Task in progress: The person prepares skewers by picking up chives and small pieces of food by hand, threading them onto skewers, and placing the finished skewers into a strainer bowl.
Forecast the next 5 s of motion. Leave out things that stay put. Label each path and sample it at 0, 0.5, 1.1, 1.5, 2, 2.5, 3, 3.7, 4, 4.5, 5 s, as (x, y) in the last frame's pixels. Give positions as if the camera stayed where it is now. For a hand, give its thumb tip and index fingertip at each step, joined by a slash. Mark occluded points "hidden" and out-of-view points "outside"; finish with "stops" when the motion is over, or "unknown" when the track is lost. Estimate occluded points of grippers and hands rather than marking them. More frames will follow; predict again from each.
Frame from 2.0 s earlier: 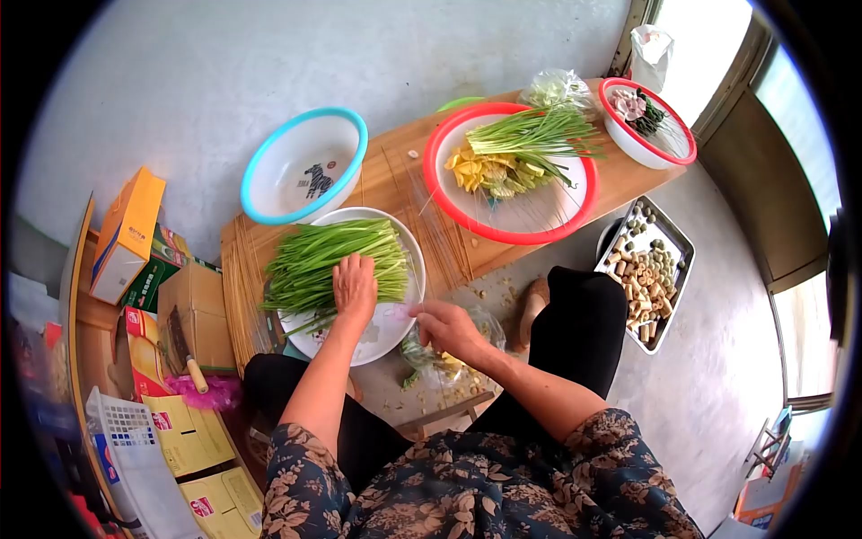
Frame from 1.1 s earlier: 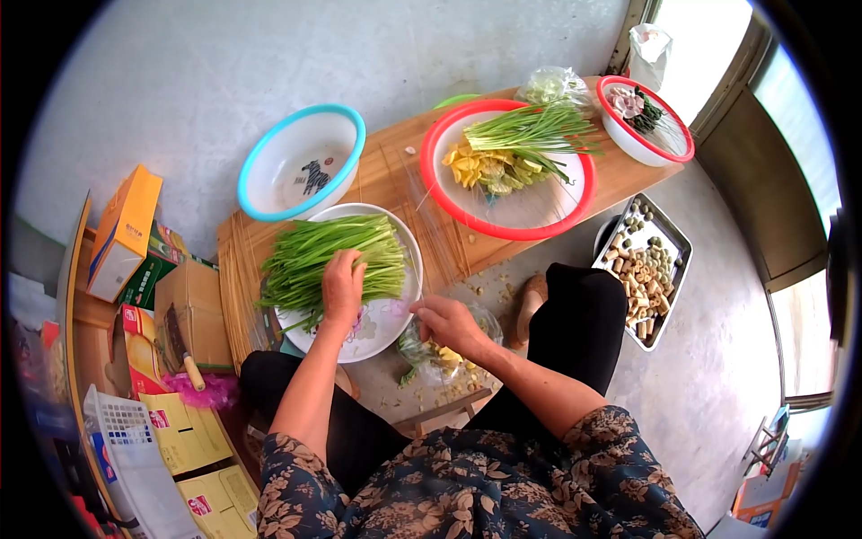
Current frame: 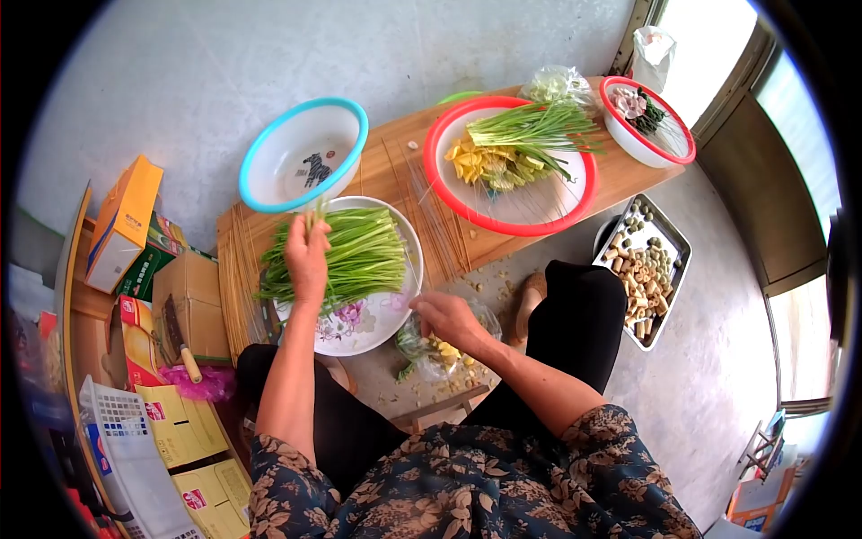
thin skewer: (408, 300) (413, 301) (381, 306) (380, 309) (378, 311) (379, 312) stops
small bunch of chives: (311, 236) (350, 335) (359, 345) (360, 347) (359, 345) (359, 345) (359, 345) (361, 345) (371, 345) stops
left hand: (320, 223)/(324, 224) (347, 284)/(353, 281) (359, 298)/(360, 300) (356, 298)/(363, 296) (356, 297)/(362, 296) (357, 298)/(362, 298) (360, 300)/(363, 298) (364, 304)/(367, 303) (376, 309)/(381, 307) (364, 302)/(372, 296) (365, 305)/(369, 299)
right hand: (420, 306)/(412, 308) (426, 306)/(412, 305) (396, 320)/(384, 311) stops

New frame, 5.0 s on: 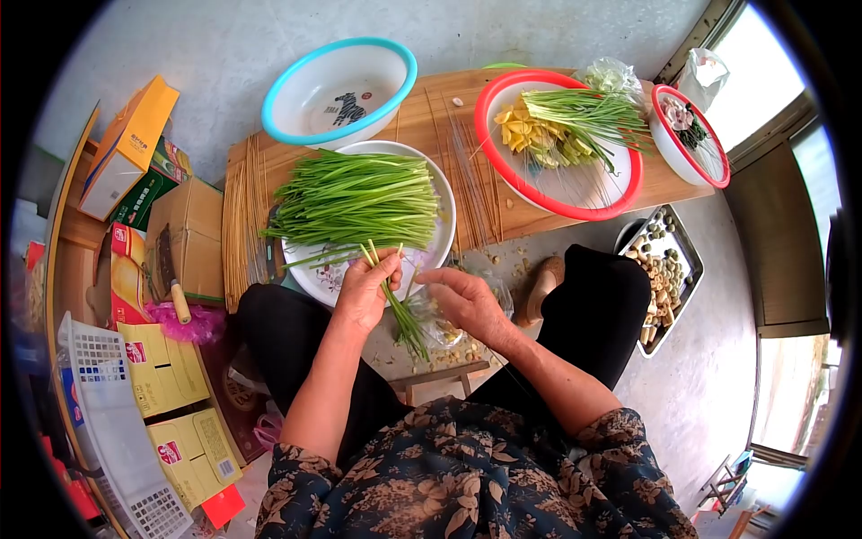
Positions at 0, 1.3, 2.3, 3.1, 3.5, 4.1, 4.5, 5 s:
left hand: (395, 258)/(399, 252) (403, 256)/(414, 256) (398, 255)/(414, 255) (402, 258)/(416, 261) (410, 266)/(419, 266) (388, 249)/(398, 246) (388, 251)/(397, 254) (397, 259)/(404, 257)

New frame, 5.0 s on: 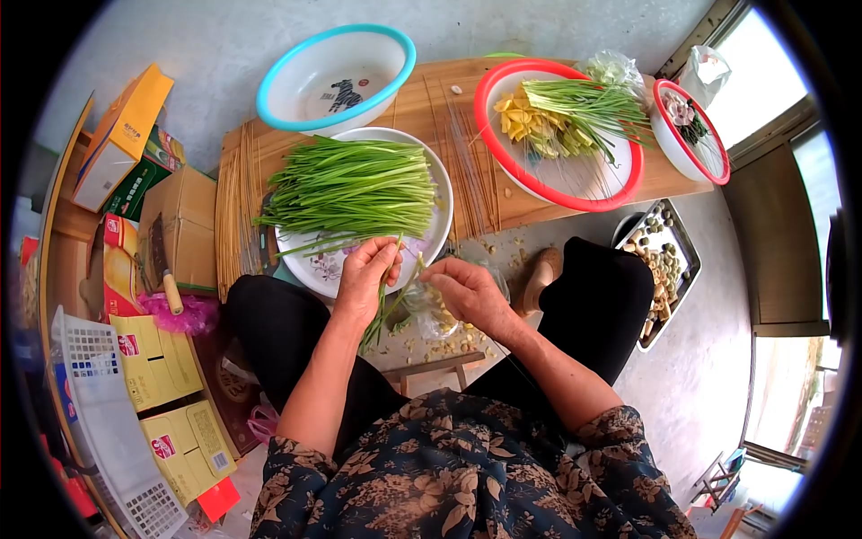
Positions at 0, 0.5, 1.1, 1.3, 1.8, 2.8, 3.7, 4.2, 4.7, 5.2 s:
thin skewer: (423, 268) (423, 269) (422, 269) (423, 270) (425, 271) (428, 273) (470, 265) (468, 263) (467, 262) (454, 265)
small bunch of chives: (385, 299) (386, 300) (386, 300) (389, 300) (391, 296) (398, 293) (441, 285) (442, 281) (440, 282) (429, 285)
small bunch of chives: hidden hidden hidden hidden hidden hidden hidden (385, 217) (377, 188) (384, 275)
left hand: (393, 247)/(400, 245) (393, 246)/(401, 245) (392, 246)/(402, 248) (393, 245)/(402, 249) (394, 245)/(402, 250) (413, 261)/(424, 265) (406, 231)/(409, 219) (403, 228)/(405, 221) (389, 187)/(389, 182) (400, 238)/(400, 234)

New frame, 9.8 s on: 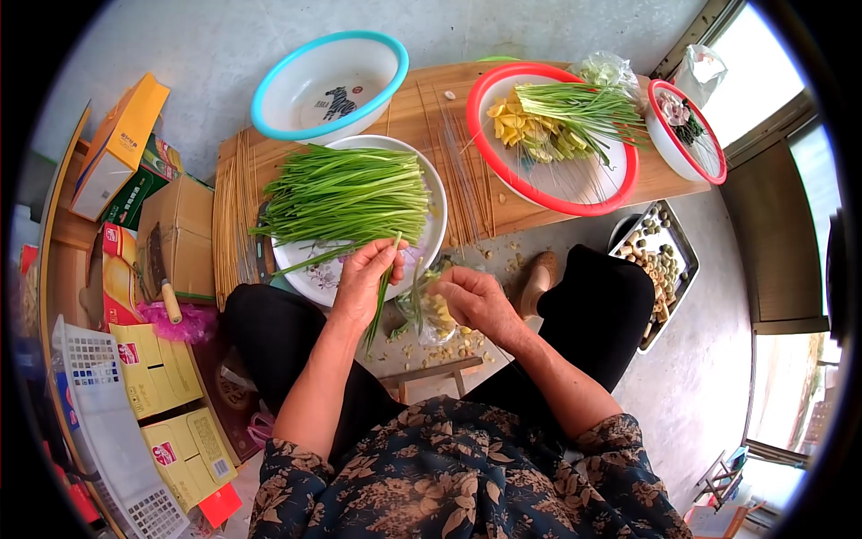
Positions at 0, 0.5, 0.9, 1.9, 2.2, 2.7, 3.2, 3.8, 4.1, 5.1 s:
thin skewer: (432, 278) (434, 279) (435, 280) (434, 278) (439, 278) (449, 286) (457, 286) (470, 274) stops
small bunch of chives: (381, 288) (380, 288) (380, 288) (405, 300) (404, 304) (401, 320) (411, 326) (443, 300) (444, 294) (440, 300)
small bunch of chives: hidden hidden hidden hidden hidden hidden hidden hidden (373, 198) (376, 267)
left hand: (393, 248)/(405, 246) (394, 249)/(406, 250) (396, 254)/(408, 255) (409, 266)/(418, 268) (423, 270)/(433, 268) (430, 278)/(437, 286) (442, 290)/(447, 297) (393, 192)/(393, 179) (395, 198)/(396, 185) (385, 213)/(387, 219)

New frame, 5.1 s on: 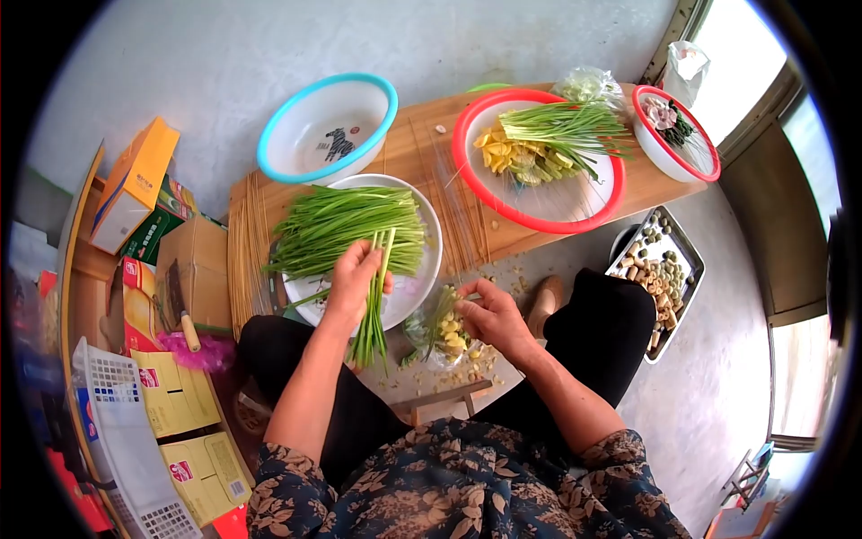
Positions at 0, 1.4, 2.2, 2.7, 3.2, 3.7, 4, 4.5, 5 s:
small bunch of chives: (373, 296) (389, 317) (390, 317) (382, 316) (376, 311) (376, 312) (389, 323) stops
left hand: (378, 248)/(382, 253) (396, 268)/(402, 268) (394, 269)/(403, 271) (395, 270)/(402, 269) (396, 274)/(401, 272) (400, 278)/(404, 276) (422, 293)/(425, 296) (395, 274)/(402, 263) (398, 278)/(397, 275)

